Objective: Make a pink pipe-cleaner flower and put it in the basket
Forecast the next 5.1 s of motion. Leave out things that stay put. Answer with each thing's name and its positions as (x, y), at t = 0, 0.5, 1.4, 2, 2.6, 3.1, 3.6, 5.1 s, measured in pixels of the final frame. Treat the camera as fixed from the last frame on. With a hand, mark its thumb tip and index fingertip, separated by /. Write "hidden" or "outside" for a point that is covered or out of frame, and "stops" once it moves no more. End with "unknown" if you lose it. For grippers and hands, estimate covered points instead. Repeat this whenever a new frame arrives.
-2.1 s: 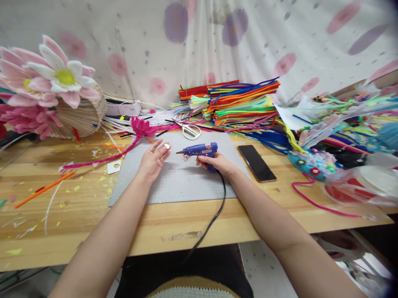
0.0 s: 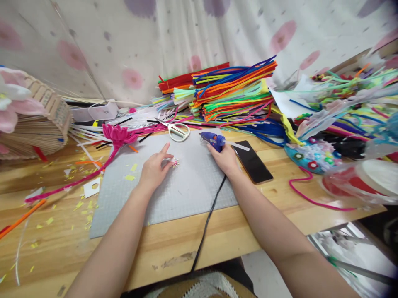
left hand: (173, 163)/(173, 147) (174, 164)/(173, 143) (173, 163)/(174, 143) (160, 163)/(163, 142) (163, 168)/(175, 152) (164, 168)/(174, 151) (164, 169)/(175, 152) (164, 169)/(175, 155)
right hand: (208, 145)/(212, 147) (210, 159)/(220, 157) (188, 172)/(173, 153) (188, 171)/(173, 156) (189, 171)/(174, 155) (188, 170)/(175, 158) (189, 171)/(174, 154) (187, 171)/(175, 163)

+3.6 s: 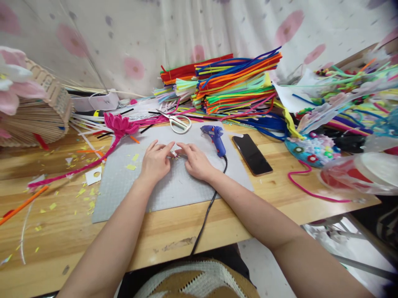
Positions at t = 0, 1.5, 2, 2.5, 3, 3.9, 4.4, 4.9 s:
small white paper disc: (173, 152) (173, 154) (173, 155) (172, 158) (173, 159) (167, 161) (168, 160) (173, 156)
small pink-and-white pipe-cleaner flower piece: (174, 155) (174, 157) (173, 158) (173, 160) (174, 161) (167, 163) (168, 163) (173, 158)
left hand: (165, 159)/(176, 142) (165, 159)/(176, 146) (164, 159)/(172, 147) (162, 158)/(173, 143) (161, 161)/(174, 152) (153, 147)/(152, 144) (162, 153)/(158, 153) (162, 148)/(159, 153)
right hand: (189, 162)/(175, 144) (188, 161)/(176, 153) (187, 162)/(177, 157) (187, 162)/(176, 155) (186, 163)/(176, 155) (170, 167)/(170, 161) (177, 156)/(176, 157) (176, 156)/(176, 157)

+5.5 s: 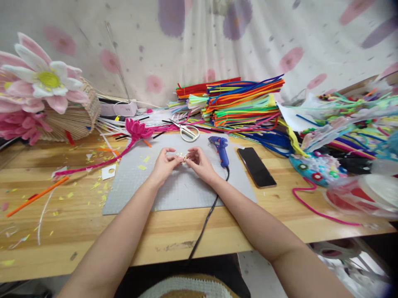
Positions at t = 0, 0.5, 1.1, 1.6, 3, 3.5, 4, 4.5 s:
small white paper disc: (183, 157) (186, 158) (181, 160) (172, 153) (162, 151) (157, 147) (158, 154) (150, 149)
small pink-and-white pipe-cleaner flower piece: (183, 159) (186, 160) (181, 162) (172, 154) (162, 152) (158, 148) (159, 156) (150, 149)
bent cream pipe cleaner: hidden hidden outside outside (178, 156) (171, 148) (166, 136) (171, 116)
left hand: (184, 157)/(174, 151) (187, 159)/(178, 151) (181, 158)/(170, 151) (171, 153)/(161, 148) (161, 147)/(152, 141) (157, 147)/(150, 135) (151, 135)/(140, 125) (176, 132)/(179, 139)
right hand: (185, 160)/(189, 152) (188, 156)/(189, 150) (187, 158)/(189, 155) (32, 285)/(8, 242) (188, 139)/(187, 145) (185, 139)/(187, 144) (180, 124)/(182, 129) (176, 120)/(180, 123)

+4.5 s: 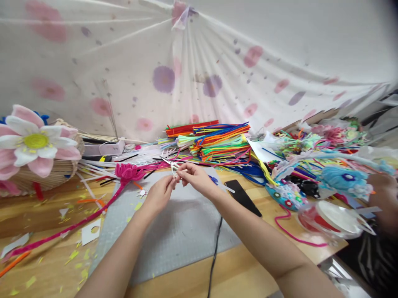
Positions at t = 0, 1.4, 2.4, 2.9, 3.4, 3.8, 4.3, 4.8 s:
bent cream pipe cleaner: (173, 171) (157, 162) (161, 164) (169, 155) (183, 147) (193, 142) (188, 146) (191, 148)
bundle of blue, orange and yellow pipe cleaners: (224, 137) (225, 142) (223, 137) (227, 140) (231, 140) (237, 144) stops
bundle of pastel yellow, pink and green pipe cleaners: (225, 149) (225, 149) (225, 149) (225, 149) (214, 144) (223, 144) (224, 148) (225, 148)
left hand: (175, 179)/(176, 185) (168, 167)/(169, 173) (170, 170)/(172, 174) (178, 162)/(179, 163) unknown
right hand: (177, 172)/(179, 172) (224, 151)/(219, 145) (224, 148)/(220, 140) (217, 156)/(211, 147) (217, 158)/(214, 153) (220, 155)/(215, 142) (222, 159)/(221, 149) (223, 160)/(221, 150)

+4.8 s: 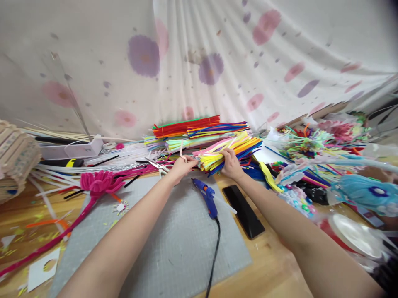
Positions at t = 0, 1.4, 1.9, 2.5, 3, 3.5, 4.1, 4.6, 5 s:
bent cream pipe cleaner: (182, 151) (148, 157) (101, 221) (186, 148) (164, 157) (115, 179) (193, 145) (188, 143) (189, 144)
bundle of pastel yellow, pink and green pipe cleaners: (224, 150) (220, 147) (221, 147) (221, 150) (221, 150) (221, 150) (224, 151) (229, 156) (230, 157)
straight cream pipe cleaner: (199, 159) (179, 163) (148, 207) (106, 236) stops
straight cream pipe cleaner: hidden hidden hidden (197, 154) (181, 165) (110, 222) stops
left hand: (200, 161)/(194, 163) (166, 172)/(162, 176) (92, 221)/(87, 215) (194, 158)/(192, 163) (171, 173)/(163, 176) (133, 181)/(129, 188) (203, 161)/(205, 155) (207, 155)/(203, 154) (208, 156)/(204, 155)
right hand: (221, 163)/(218, 152) (215, 165)/(213, 149) (216, 164)/(213, 149) (219, 162)/(219, 152) (219, 163)/(218, 153) (217, 164)/(217, 152) (219, 162)/(217, 143) (223, 161)/(225, 156) (223, 162)/(226, 159)

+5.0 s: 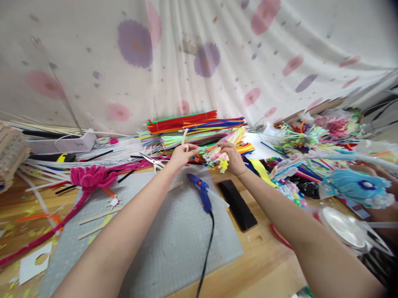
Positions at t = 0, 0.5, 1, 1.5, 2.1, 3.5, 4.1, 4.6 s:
bent cream pipe cleaner: (184, 138) (196, 156) hidden hidden hidden hidden hidden hidden
straight cream pipe cleaner: hidden (208, 155) (206, 152) (205, 155) (190, 160) (162, 210) stops
straight cream pipe cleaner: hidden hidden hidden hidden hidden (192, 165) (202, 156) (203, 155)
left hand: (203, 151)/(199, 150) (206, 157)/(205, 157) (209, 158)/(203, 162) (206, 161)/(199, 161) (184, 166)/(180, 168) unknown
right hand: (218, 157)/(221, 154) (217, 156)/(220, 154) (214, 157)/(216, 151) (211, 157)/(214, 149) (210, 159)/(211, 150) stops

